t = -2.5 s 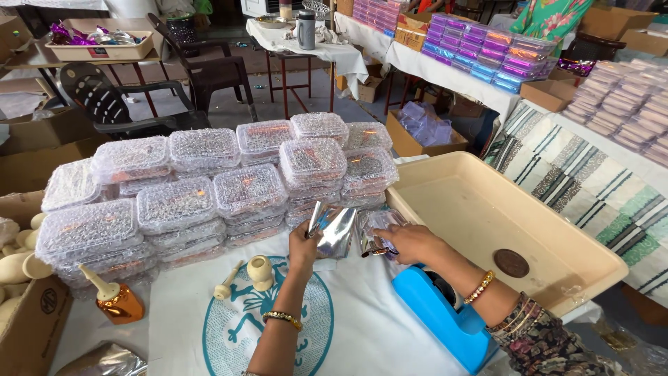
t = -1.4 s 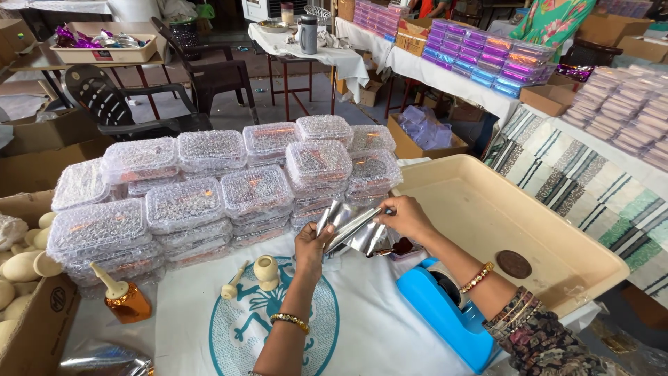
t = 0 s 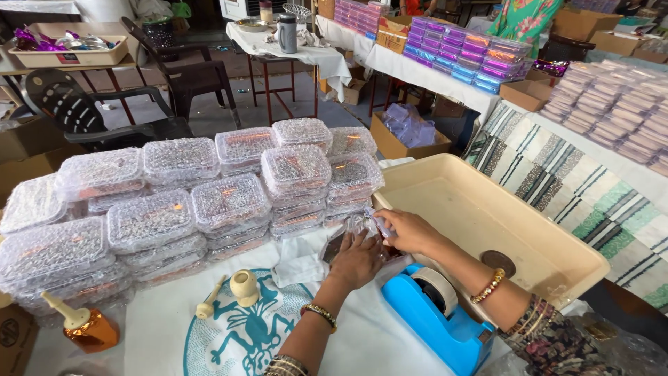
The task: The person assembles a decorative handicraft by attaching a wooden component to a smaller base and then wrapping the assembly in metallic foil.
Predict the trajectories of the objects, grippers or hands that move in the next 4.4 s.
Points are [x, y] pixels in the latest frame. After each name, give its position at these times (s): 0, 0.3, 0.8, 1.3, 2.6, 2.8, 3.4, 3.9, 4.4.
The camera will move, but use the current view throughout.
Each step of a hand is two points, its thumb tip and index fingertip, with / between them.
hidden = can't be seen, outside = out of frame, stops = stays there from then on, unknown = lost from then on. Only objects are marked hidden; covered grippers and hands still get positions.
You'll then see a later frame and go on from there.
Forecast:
orange metallic foil sheet: hidden hidden [291, 248] [296, 241] [254, 304] [253, 306] [251, 306] [250, 300] [224, 315]
folded silver and orange foil sheets: [338, 244] [339, 245] hidden hidden [303, 240] [303, 240] [303, 240] [303, 240] [301, 254]
plastic packet of foil sheets: [378, 226] [377, 230] [372, 234] [368, 238] [367, 253] stops
left hand: [382, 260]/[382, 245] [373, 248]/[371, 233] [339, 233]/[328, 216] [298, 251]/[295, 223] [230, 304]/[230, 283] [232, 299]/[228, 282] [222, 295]/[221, 293] [221, 299]/[210, 286] [223, 300]/[218, 287]
right hand: [385, 245]/[375, 216] [389, 251]/[372, 226] [394, 267]/[371, 249] [386, 271]/[363, 248] [267, 281]/[265, 274] [265, 279]/[264, 274] [269, 280]/[261, 271] [268, 273]/[267, 259] [322, 255]/[310, 240]

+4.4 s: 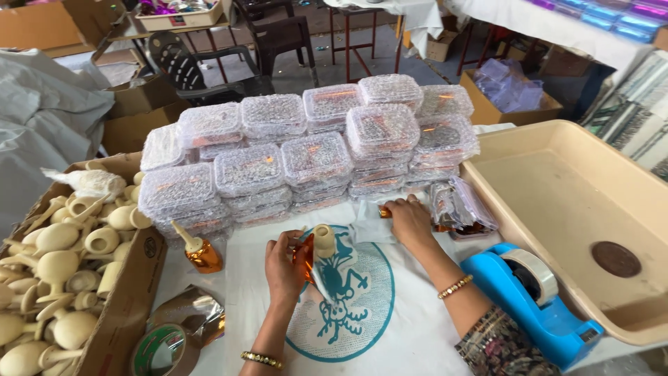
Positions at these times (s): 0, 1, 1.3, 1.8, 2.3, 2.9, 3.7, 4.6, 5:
orange metallic foil sheet: [306, 261] [302, 258] [302, 257] [310, 264] [305, 262] [303, 260] [313, 269] [332, 269] [322, 272]
folded silver and orange foil sheets: [387, 212] [425, 216] [419, 215] [416, 220] [411, 220] [431, 219] [426, 220] [423, 224] [426, 214]
right hand: [397, 218]/[386, 202] [451, 212]/[454, 208] [440, 210]/[436, 195] [435, 215]/[421, 199] [435, 222]/[425, 213] [443, 203]/[446, 201] [444, 212]/[428, 195] [432, 209]/[422, 199] [453, 201]/[435, 182]

